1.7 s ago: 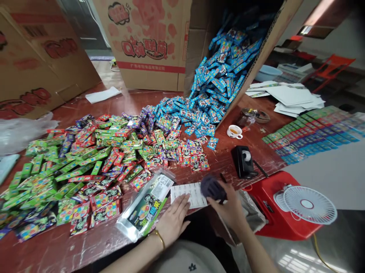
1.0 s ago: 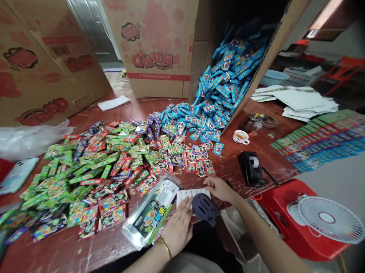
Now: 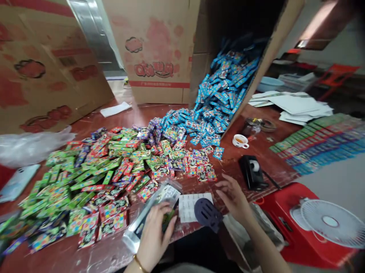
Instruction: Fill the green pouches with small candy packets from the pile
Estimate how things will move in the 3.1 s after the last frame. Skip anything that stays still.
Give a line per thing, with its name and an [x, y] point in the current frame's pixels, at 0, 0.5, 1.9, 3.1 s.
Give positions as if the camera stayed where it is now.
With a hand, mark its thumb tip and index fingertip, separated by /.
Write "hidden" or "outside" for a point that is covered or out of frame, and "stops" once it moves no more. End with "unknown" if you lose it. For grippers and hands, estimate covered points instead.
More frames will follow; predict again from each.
green printed pouch: [151, 215] [151, 215] [146, 227] [131, 255]
left hand: [173, 219]/[173, 212] [202, 231]/[204, 215] [152, 245]/[132, 224] outside
right hand: [220, 191]/[223, 178] [211, 190]/[211, 192] [145, 210]/[152, 205] [164, 221]/[165, 228]

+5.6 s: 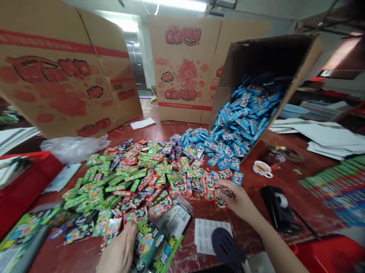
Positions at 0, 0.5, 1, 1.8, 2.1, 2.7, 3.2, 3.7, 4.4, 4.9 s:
green printed pouch: [147, 246] [142, 246] [136, 246] [135, 267] outside [144, 271] [146, 269] [153, 262] [146, 243] [140, 235]
small green candy packet: hidden hidden [165, 169] [181, 198] [185, 199] [176, 203] [174, 203] [178, 225] hidden hidden
small red candy packet: hidden hidden hidden hidden hidden hidden hidden hidden [188, 181] [177, 165]

